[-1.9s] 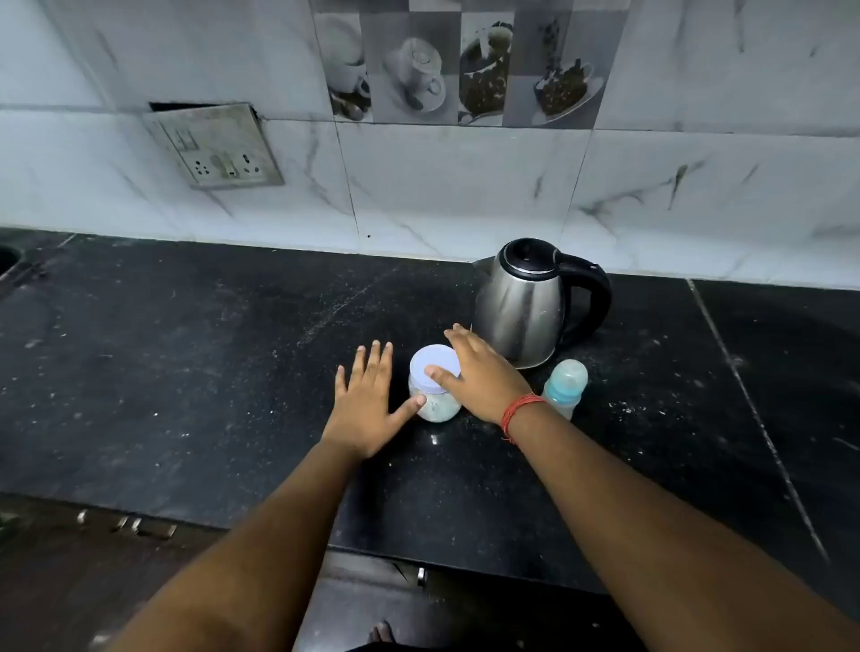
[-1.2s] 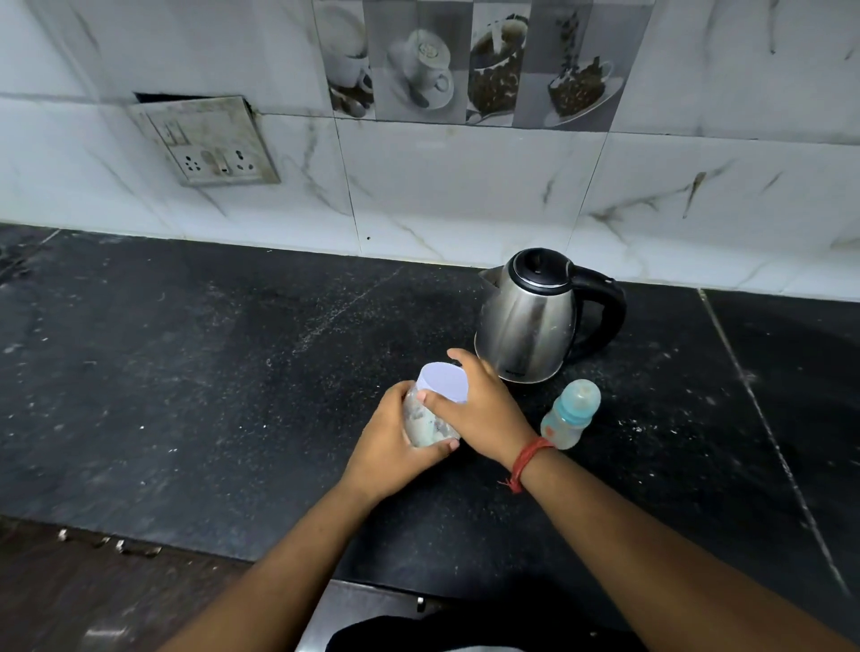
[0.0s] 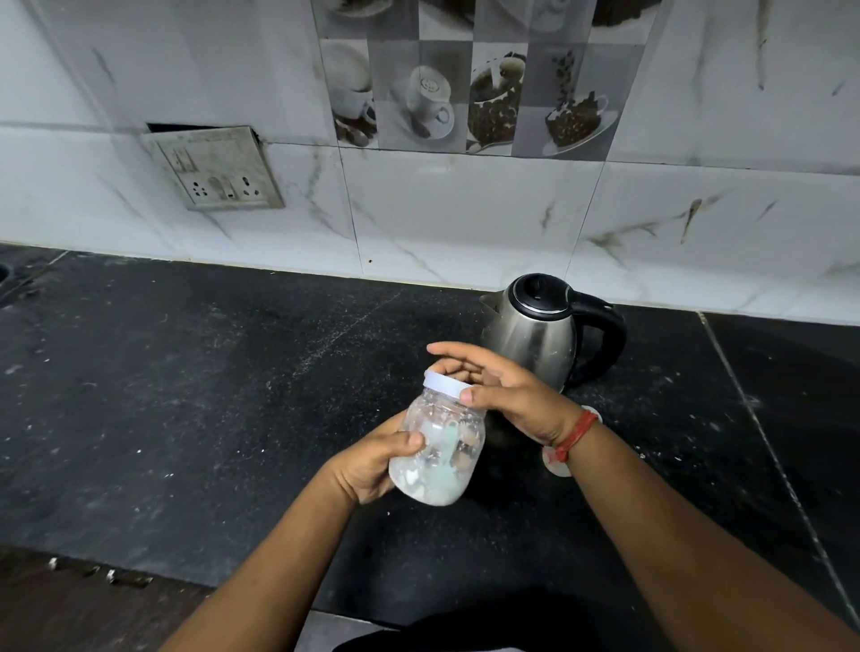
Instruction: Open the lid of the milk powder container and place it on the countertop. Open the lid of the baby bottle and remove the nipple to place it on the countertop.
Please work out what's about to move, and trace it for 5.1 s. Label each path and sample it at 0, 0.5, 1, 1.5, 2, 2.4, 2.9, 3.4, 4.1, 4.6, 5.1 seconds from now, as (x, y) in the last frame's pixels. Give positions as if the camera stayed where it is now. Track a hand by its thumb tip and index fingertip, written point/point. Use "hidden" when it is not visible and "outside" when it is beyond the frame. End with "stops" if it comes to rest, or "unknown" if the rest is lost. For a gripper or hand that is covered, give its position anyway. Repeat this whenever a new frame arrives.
clear milk powder jar: (438, 450) (430, 418) (388, 408) (387, 415) stops
lavender jar lid: (450, 386) (478, 371) (462, 426) (456, 439) (467, 431) (467, 431) (467, 431) (467, 431) (467, 431) hidden hidden
clear baby bottle: (560, 457) (560, 457) (560, 457) (560, 457) (560, 457) (560, 457) (570, 456) (511, 444) (496, 467) (481, 444) (494, 434)
translucent bottle cap: (590, 415) (590, 415) (590, 415) (590, 415) (590, 415) (584, 418) (578, 422) (534, 406) (527, 415) (577, 391) (589, 455)
bottle nipple with blue ring: (576, 436) (576, 436) (576, 436) (576, 436) (576, 436) (574, 435) (572, 433) (514, 426) (510, 437) (485, 394) (488, 393)
small mint-green measuring spoon: (446, 454) (431, 422) (379, 401) (377, 412) (381, 414) stops
left hand: (450, 447)/(460, 420) (443, 445)/(424, 385) (414, 442)/(375, 388) (412, 448)/(374, 395) (409, 393)/(372, 336) (507, 422)/(481, 363) (526, 448)/(511, 390) (531, 454)/(521, 412) (527, 460)/(513, 445) (503, 434)/(490, 400) (505, 432)/(490, 387)
right hand: (452, 395)/(428, 353) (468, 362)/(465, 332) (446, 429)/(476, 414) (450, 466)/(471, 432) (454, 416)/(468, 391) (542, 400)/(547, 388) (558, 436)/(573, 403) (507, 404)/(518, 406) (500, 408)/(520, 427) (569, 378)/(565, 377) (580, 470)/(595, 429)

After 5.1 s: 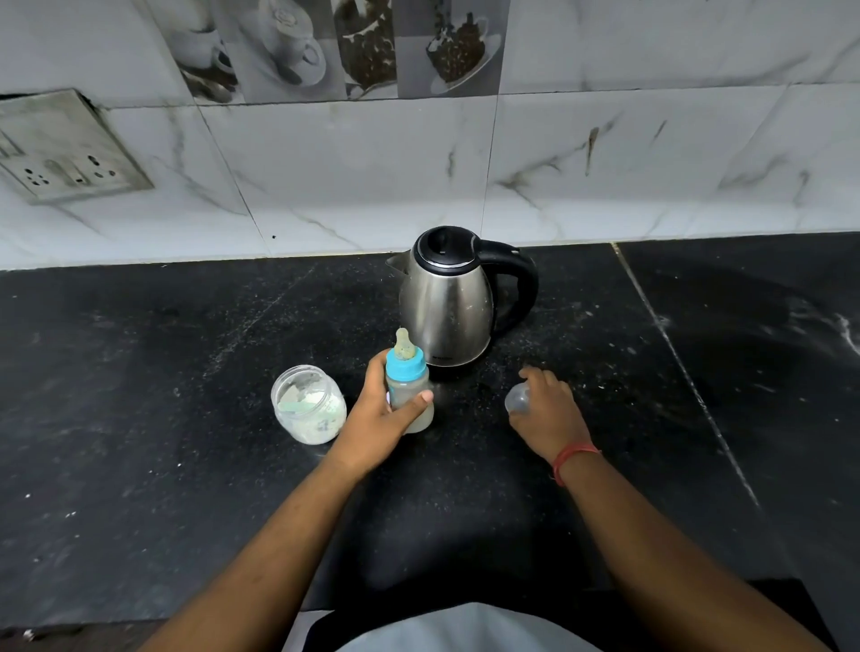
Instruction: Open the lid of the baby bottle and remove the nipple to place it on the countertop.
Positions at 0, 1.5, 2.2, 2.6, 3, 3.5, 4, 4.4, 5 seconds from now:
clear baby bottle: (410, 402) (419, 400) (414, 391) (415, 395) (414, 390) (414, 389) (416, 387) (415, 369) (442, 383)
bottle nipple with blue ring: (406, 359) (437, 338) (421, 335) (424, 339) (422, 334) (421, 332) (428, 327) (474, 323) (483, 393)
left hand: (428, 396)/(407, 353) (448, 391)/(446, 368) (436, 376)/(440, 355) (439, 382)/(440, 356) (440, 374)/(439, 355) (441, 373)/(440, 353) (442, 375)/(441, 355) (439, 376)/(422, 340) (456, 405)/(449, 369)
right hand: (512, 415)/(522, 373) (405, 342)/(431, 356) (429, 348)/(427, 311) (424, 352)/(417, 330) (421, 346)/(423, 317) (424, 342)/(423, 312) (422, 339)/(417, 322) (460, 340)/(469, 310) (475, 411)/(476, 376)

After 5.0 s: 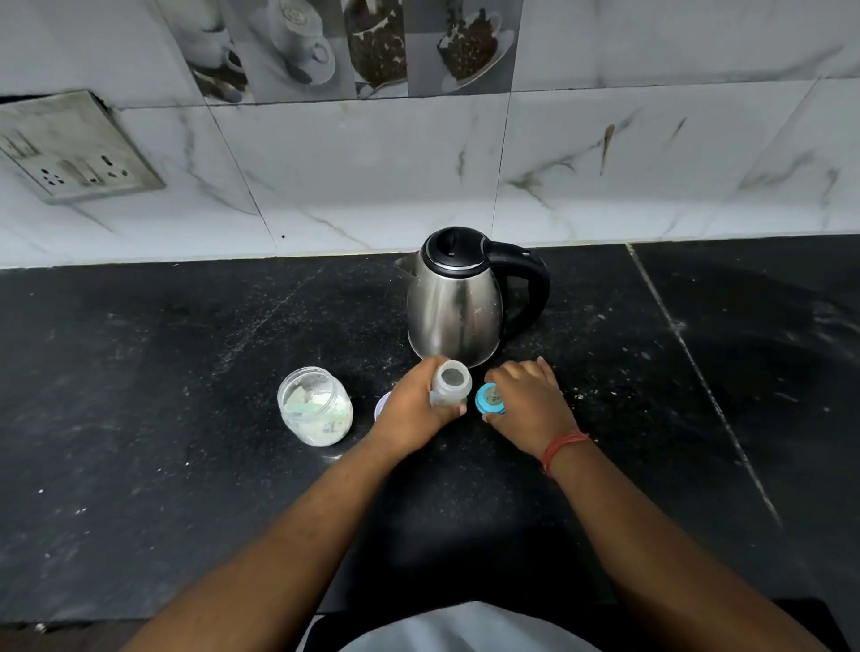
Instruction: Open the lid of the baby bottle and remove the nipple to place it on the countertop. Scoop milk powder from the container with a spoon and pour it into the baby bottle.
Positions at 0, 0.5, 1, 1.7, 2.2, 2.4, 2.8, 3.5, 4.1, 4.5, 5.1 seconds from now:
clear milk powder jar: (316, 406) (316, 406) (316, 406) (316, 406) (307, 404) (309, 390) (336, 396) (363, 413) (366, 384) (358, 376) (357, 384)
small mint-green measuring spoon: (308, 406) (308, 406) (308, 406) (310, 403) (312, 402) (313, 390) (337, 396) (354, 392) (373, 388) (361, 377) (364, 384)
left hand: (465, 410)/(457, 373) (462, 422)/(456, 383) (453, 400)/(421, 346) (328, 390)/(286, 338) (334, 427)/(307, 373) (339, 415)/(308, 359) (361, 427)/(332, 358) (388, 441)/(364, 374) (390, 413)/(348, 349) (382, 399)/(341, 343) (384, 408)/(342, 348)
right hand: (484, 416)/(486, 380) (484, 425)/(487, 389) (477, 387)/(491, 339) (364, 387)/(364, 358) (344, 409)/(328, 382) (354, 392)/(333, 364) (361, 422)/(331, 413) (389, 435)/(357, 420) (388, 376)/(373, 362) (384, 371)/(373, 367) (395, 413)/(386, 395)

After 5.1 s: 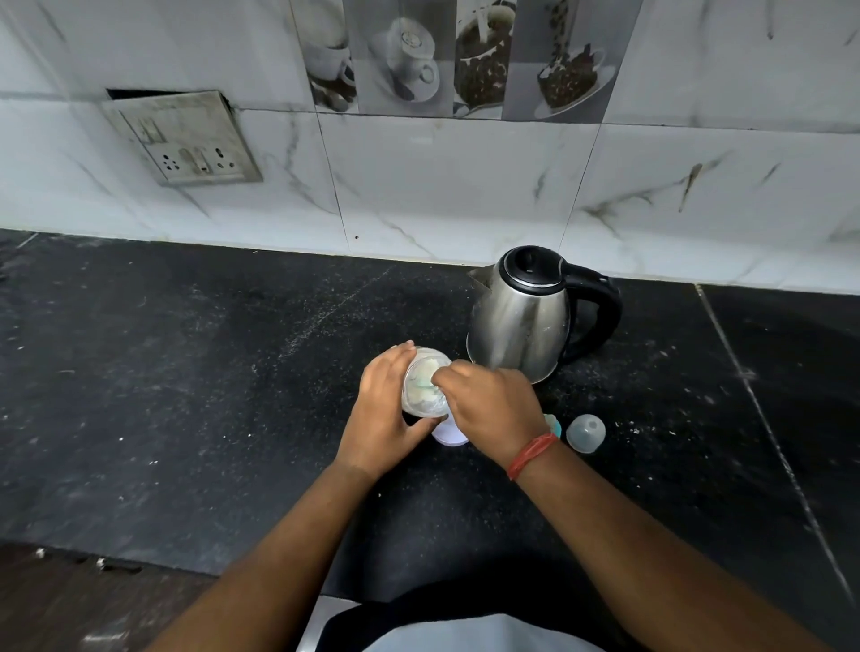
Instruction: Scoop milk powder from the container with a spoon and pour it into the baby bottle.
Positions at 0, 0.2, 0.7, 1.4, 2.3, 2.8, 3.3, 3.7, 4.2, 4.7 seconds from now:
clear milk powder jar: (425, 383) (427, 384) (426, 384) (409, 383) (377, 391) stops
clear baby bottle: (507, 407) (507, 407) (507, 407) (507, 407) (507, 407) (507, 407) (507, 407) (520, 407) (487, 379) (471, 366)
small mint-green measuring spoon: (430, 384) (430, 387) (431, 394) (423, 380) (405, 378) (446, 361) (545, 372) (561, 378) (517, 361) (490, 351)
left hand: (444, 411)/(413, 347) (447, 409)/(417, 349) (440, 413)/(413, 349) (433, 411)/(391, 353) (403, 414)/(369, 364) (408, 377)/(375, 332) (512, 434)/(487, 372) (521, 426)/(513, 394) (496, 397)/(480, 357) (487, 384)/(470, 346)
right hand: (455, 417)/(451, 398) (461, 429)/(455, 409) (439, 390)/(426, 387) (451, 375)/(447, 373) (435, 382)/(433, 377) (480, 371)/(477, 365) (578, 386)/(574, 378) (596, 394)/(592, 386) (551, 362)/(545, 359) (523, 361)/(507, 355)

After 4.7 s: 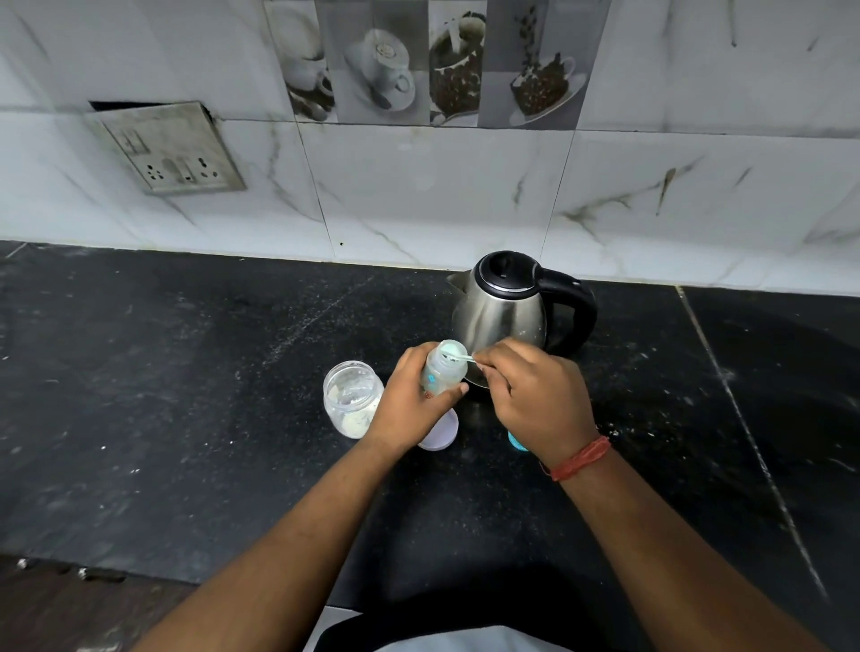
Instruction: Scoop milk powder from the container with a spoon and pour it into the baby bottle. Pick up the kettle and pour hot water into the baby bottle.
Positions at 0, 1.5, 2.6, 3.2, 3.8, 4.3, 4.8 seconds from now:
clear baby bottle: (442, 370) (476, 411) (481, 419) (481, 419) (481, 419) (481, 419) (488, 417)
small mint-green measuring spoon: (461, 355) (528, 370) (355, 386) stops
left hand: (463, 388)/(447, 350) (486, 438)/(476, 388) (316, 403)/(288, 351) (319, 404)/(295, 353) (412, 391)/(393, 326) (489, 419)/(464, 357) (506, 429)/(491, 388)
right hand: (493, 364)/(478, 359) (563, 379)/(562, 373) (366, 373)/(354, 373) (362, 371)/(348, 365) (462, 353)/(457, 338) (561, 371)/(562, 354) (571, 336)/(594, 302)

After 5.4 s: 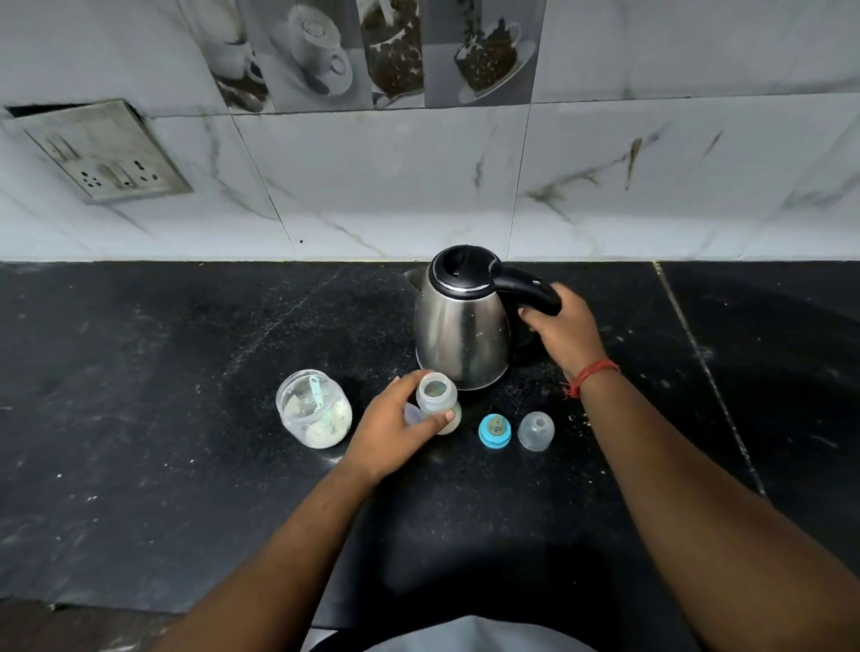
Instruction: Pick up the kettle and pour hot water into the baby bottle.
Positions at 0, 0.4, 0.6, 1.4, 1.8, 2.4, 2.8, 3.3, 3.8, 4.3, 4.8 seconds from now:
clear baby bottle: (438, 402) (422, 389) (404, 380) (355, 333) (329, 345) (317, 369) (331, 373) (332, 375) (333, 376) (338, 366) (347, 350)
steel kettle with black handle: (466, 317) (465, 320) (465, 317) (458, 330) (430, 363) (438, 398) (452, 403) (451, 401) (453, 400) (462, 381) (469, 355)
left hand: (450, 412)/(444, 380) (435, 400)/(424, 366) (420, 387)/(408, 354) (376, 346)/(356, 305) (352, 358)/(328, 313) (342, 384)/(316, 335) (354, 390)/(328, 339) (356, 391)/(331, 340) (358, 391)/(332, 340) (365, 382)/(338, 331) (372, 366)/(347, 317)
right hand: (521, 311)/(524, 296) (523, 324)/(517, 300) (525, 319)/(520, 293) (536, 295)/(541, 279) (504, 305)/(503, 287) (497, 323)/(494, 305) (504, 317)/(501, 304) (501, 312)/(495, 299) (499, 307)/(490, 293) (506, 293)/(496, 276) (511, 273)/(506, 259)

